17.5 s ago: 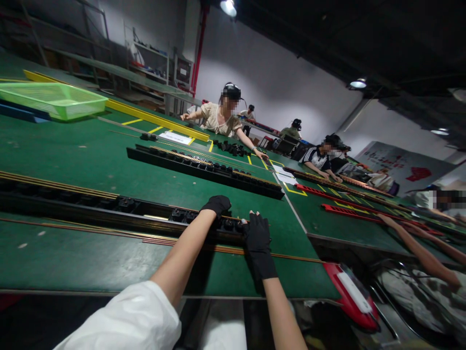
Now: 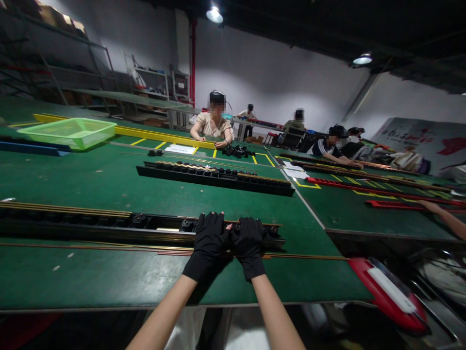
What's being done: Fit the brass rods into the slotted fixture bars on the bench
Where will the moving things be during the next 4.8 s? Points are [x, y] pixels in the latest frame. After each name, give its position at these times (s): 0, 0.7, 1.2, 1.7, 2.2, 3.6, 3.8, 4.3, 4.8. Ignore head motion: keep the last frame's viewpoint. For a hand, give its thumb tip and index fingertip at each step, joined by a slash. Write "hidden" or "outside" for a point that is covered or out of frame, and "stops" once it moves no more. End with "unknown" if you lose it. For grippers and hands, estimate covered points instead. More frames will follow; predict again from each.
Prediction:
left hand: [229, 227]/[226, 216] [222, 228]/[224, 217] [220, 226]/[220, 220] [213, 224]/[213, 220] [212, 222]/[211, 218] [206, 221]/[204, 215] stops

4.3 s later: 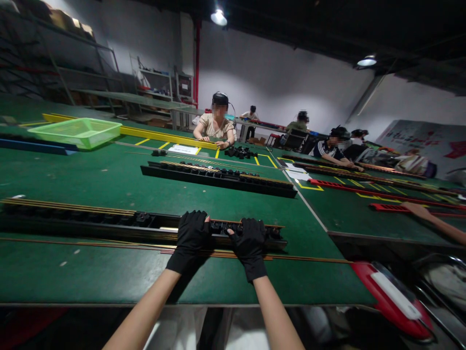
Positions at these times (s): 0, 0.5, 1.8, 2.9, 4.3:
left hand: [207, 220]/[207, 219] [205, 220]/[207, 217] [211, 223]/[211, 217] [219, 226]/[220, 217] [225, 227]/[225, 222]

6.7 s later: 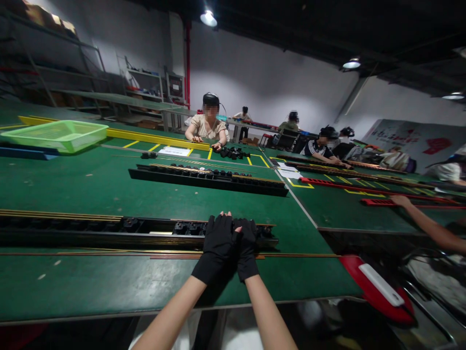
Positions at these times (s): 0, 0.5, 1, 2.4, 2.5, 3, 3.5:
left hand: [239, 228]/[234, 217] [233, 228]/[228, 223] [227, 228]/[225, 221] [212, 229]/[212, 223] [207, 227]/[207, 221] [204, 226]/[205, 223] [194, 225]/[196, 220]

